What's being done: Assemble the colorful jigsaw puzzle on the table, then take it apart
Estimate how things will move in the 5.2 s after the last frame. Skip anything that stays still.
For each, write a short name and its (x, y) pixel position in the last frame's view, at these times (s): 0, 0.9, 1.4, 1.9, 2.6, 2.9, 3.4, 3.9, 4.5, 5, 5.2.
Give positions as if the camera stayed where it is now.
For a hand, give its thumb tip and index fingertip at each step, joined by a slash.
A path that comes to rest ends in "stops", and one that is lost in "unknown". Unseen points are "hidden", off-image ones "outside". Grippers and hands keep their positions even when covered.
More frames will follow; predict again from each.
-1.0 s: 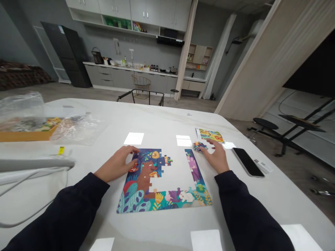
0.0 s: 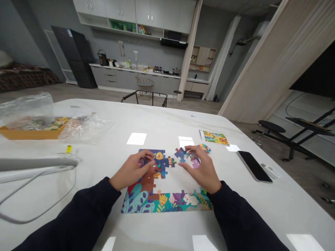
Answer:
dark blue puzzle piece with plant pattern: (181, 154) (166, 172) (166, 177) (167, 175) (166, 172) stops
orange and brown puzzle piece: (206, 148) (206, 148) (206, 148) (206, 148) (206, 148) (206, 148) (205, 148) (176, 159) (159, 183) (157, 186) (157, 186)
left hand: (155, 161)/(155, 158) (163, 178)/(164, 173) (164, 188)/(163, 178) (169, 179)/(173, 174) (164, 175)/(168, 164) (150, 160)/(149, 154) (151, 160)/(151, 156) (151, 161)/(154, 157) (152, 180)/(155, 180) (155, 193)/(157, 183) (155, 191)/(157, 183)
right hand: (180, 161)/(185, 149) (168, 172)/(172, 169) (177, 170)/(176, 166) (177, 170)/(173, 162) (193, 156)/(193, 149) (205, 150)/(209, 145) (201, 151)/(205, 144) (176, 164)/(178, 155) (156, 192)/(159, 181) (161, 192)/(159, 182) (161, 186)/(161, 179)

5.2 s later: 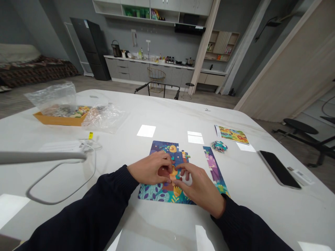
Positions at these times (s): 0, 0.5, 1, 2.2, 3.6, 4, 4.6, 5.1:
teal and white puzzle piece: (219, 145) (219, 145) (222, 145) (183, 162) (187, 175) stops
left hand: (169, 182)/(171, 175) (167, 166)/(167, 162) (161, 156)/(161, 155) (184, 164)/(180, 154) (183, 185)/(186, 183) (183, 184)/(186, 181) (182, 185)/(186, 181) (181, 182)/(183, 183)
right hand: (176, 179)/(175, 171) (228, 144)/(229, 142) (221, 149)/(225, 142) (187, 161)/(187, 160) (190, 164)/(191, 166) (190, 164)/(191, 166) (205, 152)/(205, 153) (224, 148)/(225, 144)

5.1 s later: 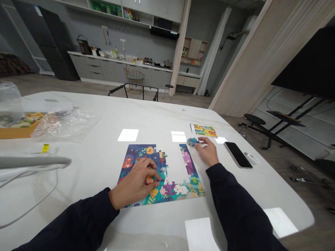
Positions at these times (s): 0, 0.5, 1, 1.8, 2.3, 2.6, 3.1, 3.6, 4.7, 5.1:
blue and teal edge puzzle piece: (193, 141) (193, 142) (159, 160) (158, 172) (172, 174) (173, 175) (174, 151) (158, 145) (160, 147) (161, 147)
left hand: (157, 183)/(160, 183) (156, 180)/(159, 182) (156, 160)/(151, 156) (158, 167)/(154, 157) (156, 168)/(156, 169) (154, 171)/(158, 173) (152, 168)/(155, 171) (150, 168)/(156, 166) stops
right hand: (196, 143)/(198, 140) (195, 145)/(198, 139) (163, 167)/(164, 153) (162, 181)/(160, 167) (177, 185)/(179, 169) (177, 187)/(179, 170) (176, 156)/(178, 148) (160, 150)/(162, 144) (161, 149)/(161, 144) (197, 139)/(199, 135)

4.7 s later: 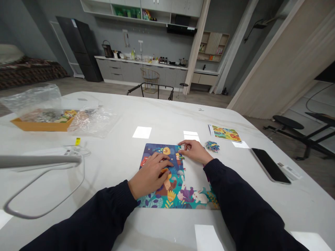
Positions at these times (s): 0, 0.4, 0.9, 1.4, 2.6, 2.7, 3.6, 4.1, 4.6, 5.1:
blue puzzle piece with yellow leaves: (212, 145) (212, 145) (213, 145) (213, 145) (185, 149) stops
blue puzzle piece with turquoise pattern: hidden hidden hidden hidden (213, 145) (213, 145) (212, 144) (206, 147) (199, 153) (198, 161)
right hand: (178, 150)/(178, 145) (219, 143)/(220, 138) (214, 149)/(215, 142) (215, 150)/(214, 141) (187, 153)/(182, 149) (187, 153)/(182, 149) (210, 149)/(211, 139) (205, 151)/(207, 139) (197, 159)/(197, 145) (190, 166)/(195, 154)

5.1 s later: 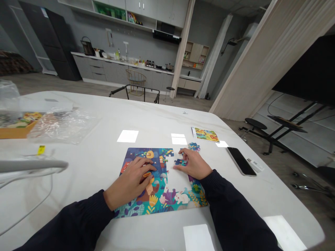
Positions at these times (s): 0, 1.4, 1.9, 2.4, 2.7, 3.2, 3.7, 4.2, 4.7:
left hand: (151, 174)/(156, 173) (178, 165)/(182, 162) (177, 164)/(183, 162) (175, 164)/(183, 164) (175, 165)/(181, 152) (177, 165)/(183, 163) (178, 165)/(186, 163) (179, 165)/(184, 161) (179, 164)/(182, 156)
right hand: (173, 168)/(178, 155) (188, 167)/(186, 157) stops

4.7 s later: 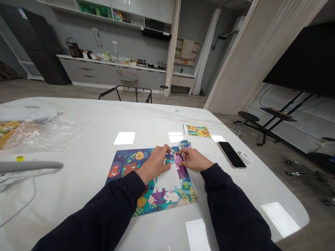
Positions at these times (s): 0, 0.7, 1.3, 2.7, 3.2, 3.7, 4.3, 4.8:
blue puzzle piece with turquoise pattern: (170, 158) (170, 157) (161, 159) stops
navy puzzle piece with colorful leaves: (185, 144) (185, 144) (185, 144) (185, 144) (185, 144) (186, 144) (184, 143) (170, 151)
left hand: (169, 163)/(171, 155) (169, 161)/(172, 154) (159, 166)/(162, 155) (158, 166)/(163, 164) (131, 158)/(134, 153) (133, 160)/(137, 156) (134, 160)/(138, 157) (135, 162)/(140, 159)
right hand: (177, 165)/(178, 157) (179, 157)/(178, 156) (179, 156)/(177, 154) (177, 155)/(175, 154) (185, 147)/(186, 139) (183, 147)/(185, 139) (181, 146)/(185, 139) (165, 154)/(167, 148)

